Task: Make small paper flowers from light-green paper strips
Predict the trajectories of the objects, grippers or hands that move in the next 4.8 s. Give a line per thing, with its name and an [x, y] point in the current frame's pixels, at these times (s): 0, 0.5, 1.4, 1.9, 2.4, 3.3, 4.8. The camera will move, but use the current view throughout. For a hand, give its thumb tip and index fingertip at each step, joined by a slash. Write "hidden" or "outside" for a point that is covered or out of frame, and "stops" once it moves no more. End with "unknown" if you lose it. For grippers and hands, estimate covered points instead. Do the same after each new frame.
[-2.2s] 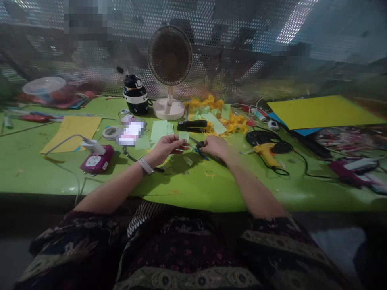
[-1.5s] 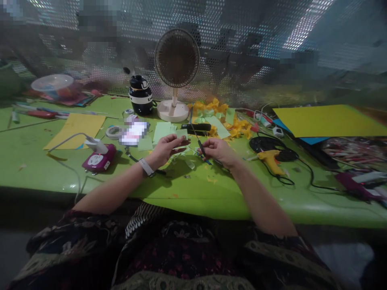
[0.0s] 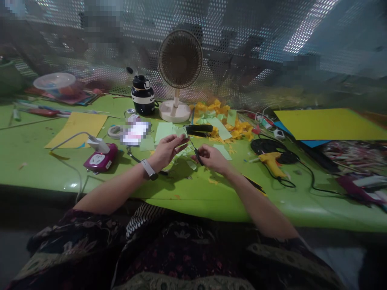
right hand: [188, 159]/[198, 156] [189, 156]/[199, 156] [189, 154]/[198, 156] [189, 155]/[199, 156] [189, 153]/[199, 156] [189, 152]/[198, 157] [204, 151]/[206, 151]

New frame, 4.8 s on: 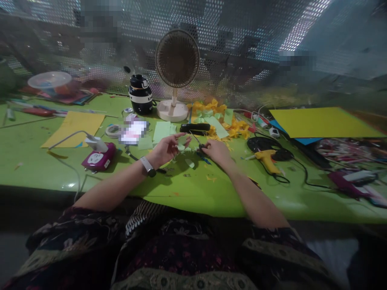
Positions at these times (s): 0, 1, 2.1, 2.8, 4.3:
small folded light-green paper piece: hidden [192, 145] [176, 138] [190, 149] [193, 149]
right hand: [202, 149]/[204, 149] [189, 148]/[192, 150] [187, 165]/[189, 162] [195, 150]/[191, 146] [192, 148]/[199, 151]

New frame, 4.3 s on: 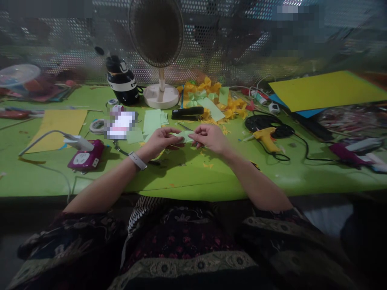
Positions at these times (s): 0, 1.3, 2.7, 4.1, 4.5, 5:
small folded light-green paper piece: [186, 137] [186, 137] [186, 138] [199, 130] [213, 125] [213, 127]
left hand: [184, 139]/[181, 134] [185, 139]/[180, 138] [186, 140]/[182, 140] [188, 134]/[184, 133] [184, 124]/[180, 124] [191, 117]/[189, 111]
right hand: [184, 136]/[192, 138] [184, 137]/[193, 137] [184, 140]/[190, 140] [200, 131]/[207, 132] [214, 124]/[221, 126] [215, 128]/[221, 130]

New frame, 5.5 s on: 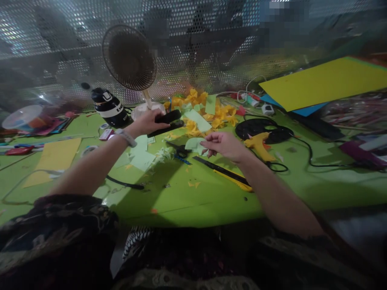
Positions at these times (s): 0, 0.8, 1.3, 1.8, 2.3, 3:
small folded light-green paper piece: [195, 144] [174, 172] stops
black stapler: [166, 122] [161, 163] [163, 168] [163, 169] [159, 170] [166, 168]
left hand: [169, 127]/[164, 122] [161, 170]/[155, 164] [162, 176]/[159, 168] [161, 177]/[160, 168] [173, 144]/[167, 152] [178, 149]/[180, 153]
right hand: [196, 145]/[203, 146] [177, 172]/[180, 166] [176, 172]/[178, 165] [178, 171]/[178, 165] [178, 172]/[178, 164] [182, 171]/[178, 164]

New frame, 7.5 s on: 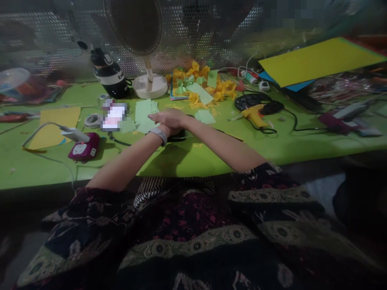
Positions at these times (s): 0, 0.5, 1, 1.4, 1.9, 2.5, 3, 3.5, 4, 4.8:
small folded light-green paper piece: hidden hidden hidden [186, 135] [204, 103] [196, 103] [180, 112] [175, 110] [175, 112] [175, 114]
black stapler: [175, 135] [176, 136] [176, 136] [172, 133] [173, 92] [175, 102] stops
right hand: [146, 115]/[157, 126] [147, 114]/[158, 126] [167, 99]/[167, 106] [186, 135]/[184, 130] [204, 101]/[205, 92] [200, 106]/[199, 98] [187, 112]/[184, 106] [180, 113]/[177, 108] [179, 117]/[177, 110] [179, 119]/[175, 116]

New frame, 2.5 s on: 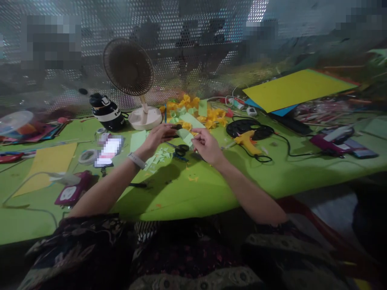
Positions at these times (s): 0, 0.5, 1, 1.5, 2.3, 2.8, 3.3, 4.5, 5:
small folded light-green paper piece: [187, 138] [172, 148] [167, 146] [167, 148] [167, 150] [169, 153] [168, 152] [169, 156] [169, 152]
left hand: [173, 128]/[176, 128] [171, 148]/[168, 142] [167, 148]/[164, 141] [168, 150]/[165, 144] [167, 150]/[164, 143] [167, 152]/[165, 141] [167, 150]/[164, 143] [168, 153]/[167, 143] [171, 156]/[165, 144]
right hand: [191, 140]/[190, 133] [179, 148]/[176, 141] [172, 148]/[169, 143] [172, 152]/[169, 145] [171, 154]/[167, 152] [171, 150]/[171, 152] [171, 155]/[167, 154] [171, 152]/[168, 154] [167, 152]/[170, 148]

